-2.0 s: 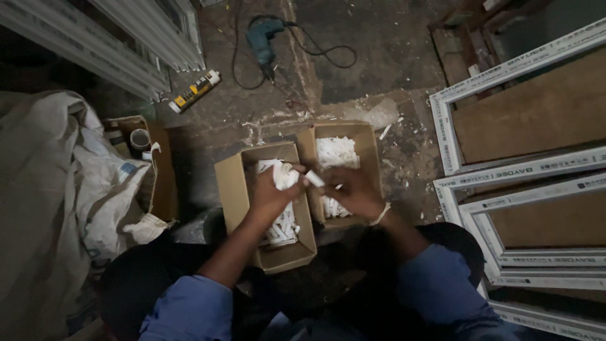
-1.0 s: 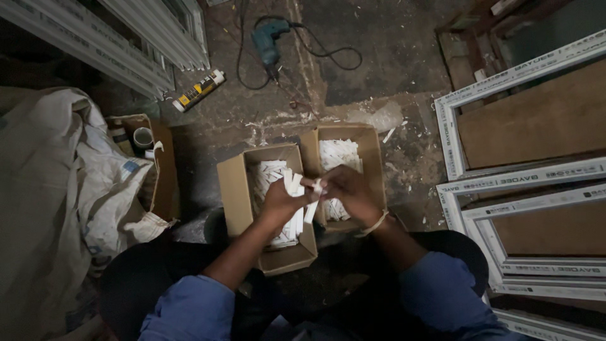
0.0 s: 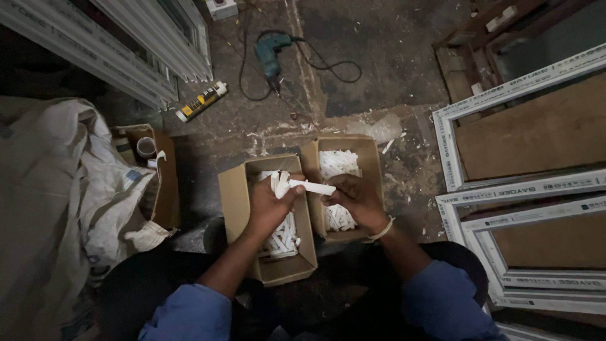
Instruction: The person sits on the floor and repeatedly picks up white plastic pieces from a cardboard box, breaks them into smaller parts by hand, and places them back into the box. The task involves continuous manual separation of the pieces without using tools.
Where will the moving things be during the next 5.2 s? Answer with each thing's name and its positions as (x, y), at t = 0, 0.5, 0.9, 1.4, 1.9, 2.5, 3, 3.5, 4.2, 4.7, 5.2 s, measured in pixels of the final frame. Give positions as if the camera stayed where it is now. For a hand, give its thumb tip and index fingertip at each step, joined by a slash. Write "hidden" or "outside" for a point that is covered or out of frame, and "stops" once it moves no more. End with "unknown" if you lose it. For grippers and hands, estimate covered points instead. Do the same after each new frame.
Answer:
bunch of white plastic pieces: (280, 184) (281, 184) (294, 194) (268, 179) (282, 183) (279, 192) (274, 183) (281, 190) (282, 200) (281, 203) (301, 213)
white plastic strip: (313, 188) (315, 190) (312, 207) (306, 198) (306, 196) hidden hidden hidden hidden hidden hidden
white plastic strip: hidden hidden hidden hidden hidden hidden (298, 209) (311, 184) (312, 183) (312, 185) (323, 207)
left hand: (301, 188)/(301, 180) (302, 194)/(304, 184) (314, 202)/(307, 194) (287, 181)/(287, 177) (303, 189)/(300, 185) (281, 174)/(290, 182) (291, 181)/(286, 172) (306, 189)/(295, 165) (305, 192)/(297, 170) (303, 191)/(295, 167) (311, 212)/(316, 189)
right hand: (333, 194)/(329, 185) (336, 186)/(325, 185) (325, 188)/(322, 185) (326, 187)/(323, 178) (321, 195)/(318, 184) (326, 208)/(333, 209) (301, 226)/(300, 207) (321, 196)/(324, 185) (325, 196)/(330, 186) (322, 206)/(330, 198) (319, 199)/(318, 198)

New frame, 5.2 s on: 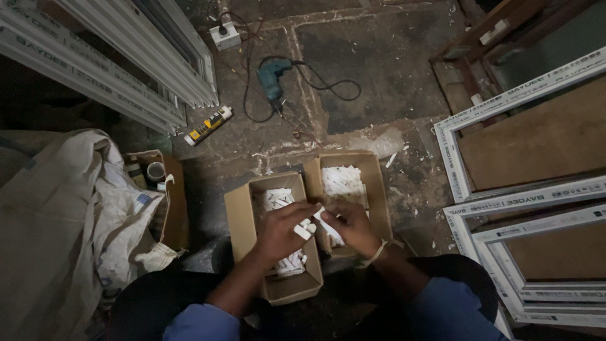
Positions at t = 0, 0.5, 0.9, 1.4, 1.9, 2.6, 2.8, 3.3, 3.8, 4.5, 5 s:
bunch of white plastic pieces: (305, 229) (269, 202) (288, 207) (275, 207) (289, 210) (282, 206) (281, 205) (286, 206) (285, 200) (298, 223) (294, 217)
white plastic strip: (327, 223) (314, 205) (316, 208) hidden hidden hidden hidden hidden hidden hidden hidden
white plastic strip: hidden hidden hidden hidden hidden (383, 169) (399, 165) hidden hidden hidden hidden
white plastic strip: hidden hidden hidden hidden hidden hidden hidden (304, 217) (315, 217) (315, 208) (315, 214)
left hand: (315, 228)/(318, 205) (301, 201)/(295, 200) (311, 210)/(307, 196) (270, 190)/(283, 187) (304, 211)/(296, 196) (292, 203)/(292, 191) (287, 206)/(287, 195) (301, 207)/(303, 194) (300, 202)/(299, 195) (317, 217)/(315, 196) (315, 220)/(308, 208)
right hand: (323, 215)/(322, 214) (387, 185)/(374, 190) (322, 214)/(316, 202) (343, 214)/(348, 204) (307, 237)/(314, 209) (365, 182)/(369, 176) (381, 181)/(391, 174) (313, 227)/(310, 218) (314, 222)/(313, 208) (319, 221)/(318, 209) (325, 223)/(318, 214)

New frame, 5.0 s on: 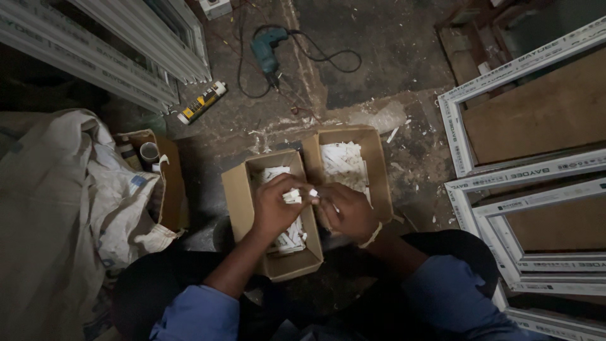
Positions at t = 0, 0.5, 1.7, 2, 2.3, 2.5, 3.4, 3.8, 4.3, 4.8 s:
bunch of white plastic pieces: (293, 196) (293, 193) (261, 176) (285, 180) (277, 170) (283, 171) (296, 176) hidden hidden hidden
white plastic strip: (313, 192) (310, 194) (293, 189) hidden hidden hidden hidden hidden hidden hidden
white plastic strip: hidden hidden hidden hidden hidden hidden hidden hidden (323, 206) (374, 149)
left hand: (314, 199)/(307, 187) (312, 198)/(308, 189) (288, 179)/(281, 177) (308, 184)/(300, 176) (279, 161)/(289, 165) (284, 163)/(291, 160) (299, 177)/(303, 169) (330, 195)/(324, 186) (322, 185)/(326, 179) (267, 162)/(265, 158)
right hand: (324, 201)/(316, 192) (317, 206)/(316, 198) (343, 170)/(342, 169) (334, 189)/(334, 180) (386, 143)/(395, 152) (353, 163)/(361, 163) (359, 155)/(366, 152) (345, 180)/(343, 175) (340, 195)/(339, 188) (377, 160)/(379, 160)

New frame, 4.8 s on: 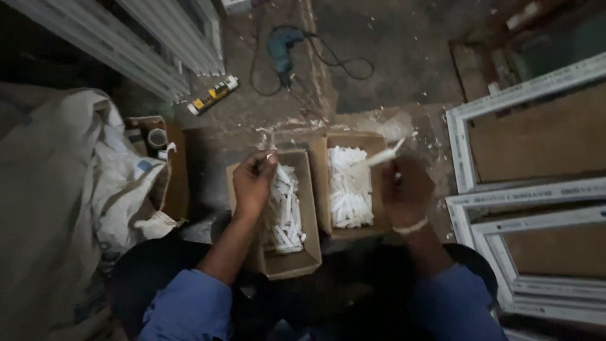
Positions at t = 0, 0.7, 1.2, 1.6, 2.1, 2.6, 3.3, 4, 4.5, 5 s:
white plastic strip: (382, 156) (423, 151) hidden hidden hidden hidden hidden hidden hidden hidden
white plastic strip: hidden hidden hidden hidden (293, 183) (288, 171) (302, 179) (303, 176) (309, 181) (325, 166)
left hand: (274, 159)/(272, 155) (291, 168)/(289, 160) (176, 124)/(179, 117) (164, 141)/(167, 137) (213, 140)/(220, 136) (293, 177)/(287, 168) (278, 171)/(287, 171) (299, 185)/(285, 163) (304, 191)/(290, 170) (314, 179)/(309, 167)
right hand: (384, 167)/(386, 167) (407, 159)/(406, 155) (305, 199)/(308, 200) (254, 193)/(253, 178) (288, 191)/(290, 183) (302, 191)/(301, 181) (317, 193)/(311, 182) (318, 192)/(318, 175) (324, 189)/(329, 173) (338, 171)/(339, 158)

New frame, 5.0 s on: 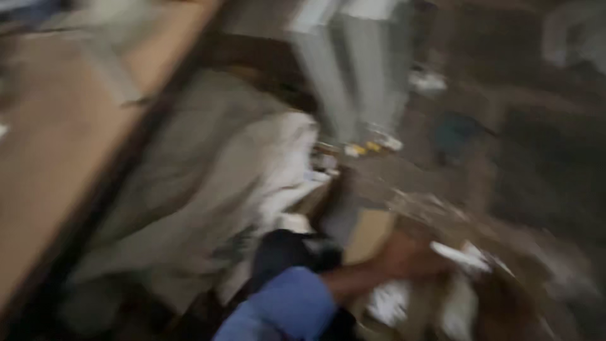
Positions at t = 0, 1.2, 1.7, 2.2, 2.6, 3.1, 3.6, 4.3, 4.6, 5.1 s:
white plastic strip: (458, 256) (453, 285) (447, 291) (409, 218) (414, 233) (412, 240) (407, 255) (417, 276) (428, 291) (383, 205)
left hand: (442, 262)/(440, 248) (434, 311)/(474, 261) (428, 313)/(461, 266) (412, 250)/(407, 183) (419, 269)/(419, 202) (423, 254)/(419, 222) (402, 239)/(416, 243) (418, 309)/(447, 265) (419, 331)/(463, 269) (402, 240)/(391, 178)
right hand: (470, 269)/(478, 257) (473, 263)/(465, 262) (466, 283)/(455, 292) (550, 307)/(543, 300) (493, 270)/(491, 269) (527, 279)/(519, 272) (423, 286)/(423, 278) (430, 287)/(420, 287) (446, 285)/(436, 291) (545, 299)/(528, 296)

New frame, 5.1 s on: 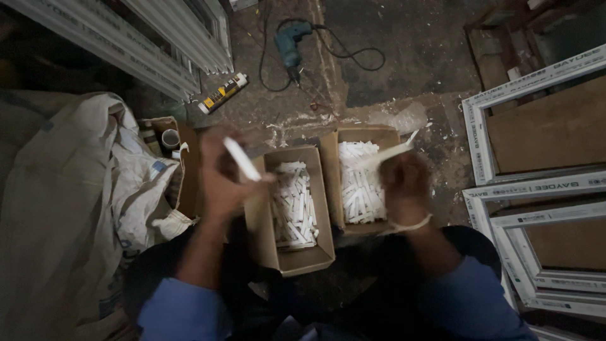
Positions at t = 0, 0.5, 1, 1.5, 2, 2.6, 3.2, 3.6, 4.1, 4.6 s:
white plastic strip: (242, 159) (219, 137) (329, 191) hidden hidden hidden hidden hidden hidden hidden
left hand: (277, 184)/(236, 127) (225, 149)/(198, 119) (341, 233)/(320, 161) (322, 183)/(298, 151) (333, 185)/(310, 152) (86, 28)/(30, 18) outside outside outside outside
right hand: (401, 162)/(391, 166) (394, 153)/(398, 158) (340, 188)/(333, 183) (376, 162)/(389, 148) (359, 180)/(366, 160) (347, 174)/(351, 154) (345, 182)/(345, 161) stops

